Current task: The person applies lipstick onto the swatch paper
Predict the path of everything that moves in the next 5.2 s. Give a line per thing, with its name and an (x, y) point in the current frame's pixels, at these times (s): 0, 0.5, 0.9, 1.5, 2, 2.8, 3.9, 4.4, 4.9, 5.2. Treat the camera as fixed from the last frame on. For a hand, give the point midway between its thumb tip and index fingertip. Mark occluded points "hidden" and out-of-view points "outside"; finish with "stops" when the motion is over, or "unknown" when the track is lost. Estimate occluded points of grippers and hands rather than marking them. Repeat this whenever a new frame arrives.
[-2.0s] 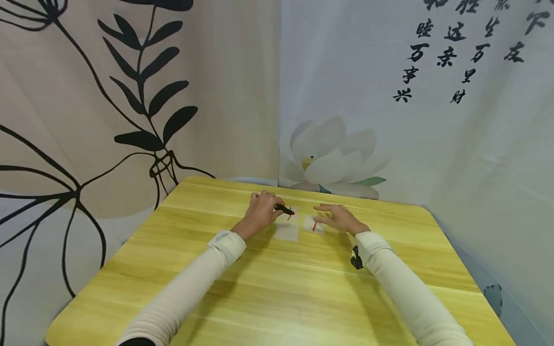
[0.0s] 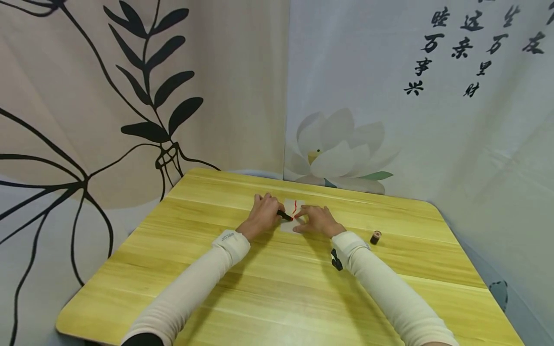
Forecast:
black lipstick tube with red lipstick: (284, 214) (284, 217) (283, 218) (283, 223) (282, 226) (280, 217) (294, 199) (293, 209) stops
left hand: (277, 215) (277, 217) (277, 218) (276, 222) (275, 226) (275, 218) (287, 203) (289, 214) stops
right hand: (290, 224) (289, 224) (289, 223) (290, 224) (290, 224) (291, 221) (289, 200) (288, 207) stops

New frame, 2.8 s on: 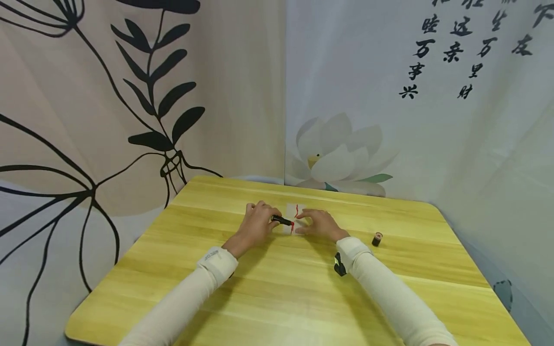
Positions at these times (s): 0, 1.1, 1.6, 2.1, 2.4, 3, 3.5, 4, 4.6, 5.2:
black lipstick tube with red lipstick: (281, 220) (294, 202) (294, 212) (295, 214) stops
left hand: (276, 221) (288, 206) (290, 217) stops
right hand: (292, 224) (289, 203) (289, 210) (290, 211) (290, 212) (289, 212) (291, 209) stops

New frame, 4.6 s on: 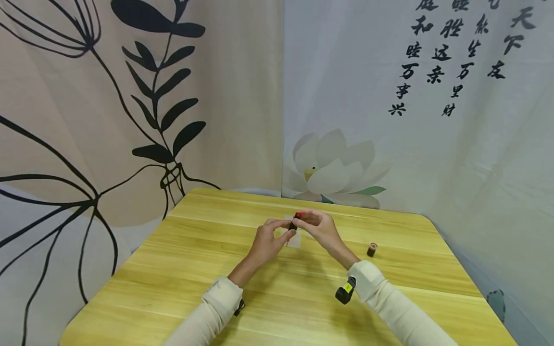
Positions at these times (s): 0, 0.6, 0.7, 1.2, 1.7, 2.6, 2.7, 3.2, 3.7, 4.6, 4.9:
black lipstick tube with red lipstick: (294, 224) (293, 225) (292, 225) (294, 227) (296, 228) (297, 232) (297, 232) (287, 229) (282, 228) (301, 229) (299, 230)
black lipstick cap with shiny end: (372, 250) (372, 250) (372, 250) (372, 250) (372, 250) (372, 250) (372, 250) (372, 250) (371, 250) (320, 217) (311, 220)
left hand: (291, 228) (290, 227) (289, 227) (290, 229) (291, 231) (293, 233) (293, 234) (282, 234) (279, 234) (295, 233) (295, 234)
right hand: (291, 218) (289, 216) (289, 216) (290, 219) (291, 220) (293, 223) (295, 222) (341, 223) (360, 250) (316, 214) (307, 217)

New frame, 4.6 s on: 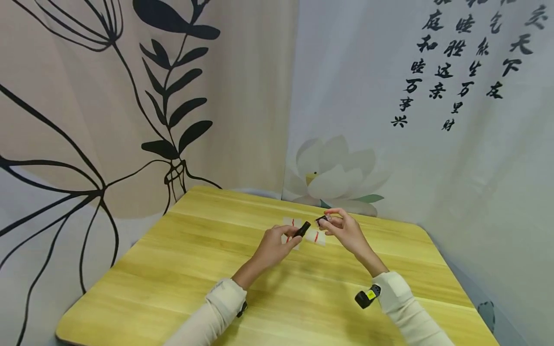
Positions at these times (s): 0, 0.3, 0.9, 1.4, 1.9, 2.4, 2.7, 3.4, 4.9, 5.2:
black lipstick tube with red lipstick: (302, 231) (301, 232) (299, 235) (298, 235) (298, 235) (298, 237) (298, 240) stops
black lipstick cap with shiny end: (322, 220) (314, 223) (308, 226) (307, 228) (306, 230) (306, 231) (305, 235) (308, 233) (307, 237) (306, 238)
right hand: (318, 217) (309, 219) (303, 225) (301, 227) (300, 230) (300, 231) (301, 233) (301, 232) (300, 237) (299, 237)

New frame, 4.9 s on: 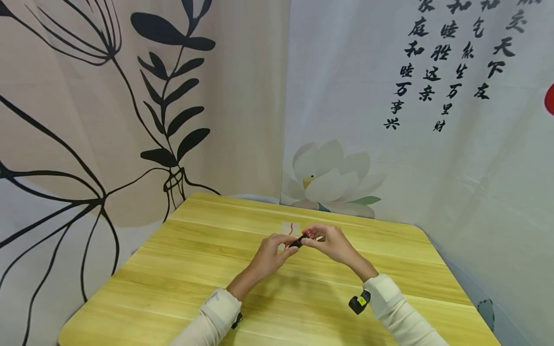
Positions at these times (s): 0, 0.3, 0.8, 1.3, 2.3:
black lipstick tube with red lipstick: (296, 243) (295, 245) (297, 247) (301, 252) (233, 220)
black lipstick cap with shiny end: (303, 238) (302, 239) (303, 241) (306, 245) (233, 212)
left hand: (294, 246) (293, 246) (293, 249) (297, 254) (232, 218)
right hand: (297, 238) (296, 239) (296, 242) (299, 245) (320, 269)

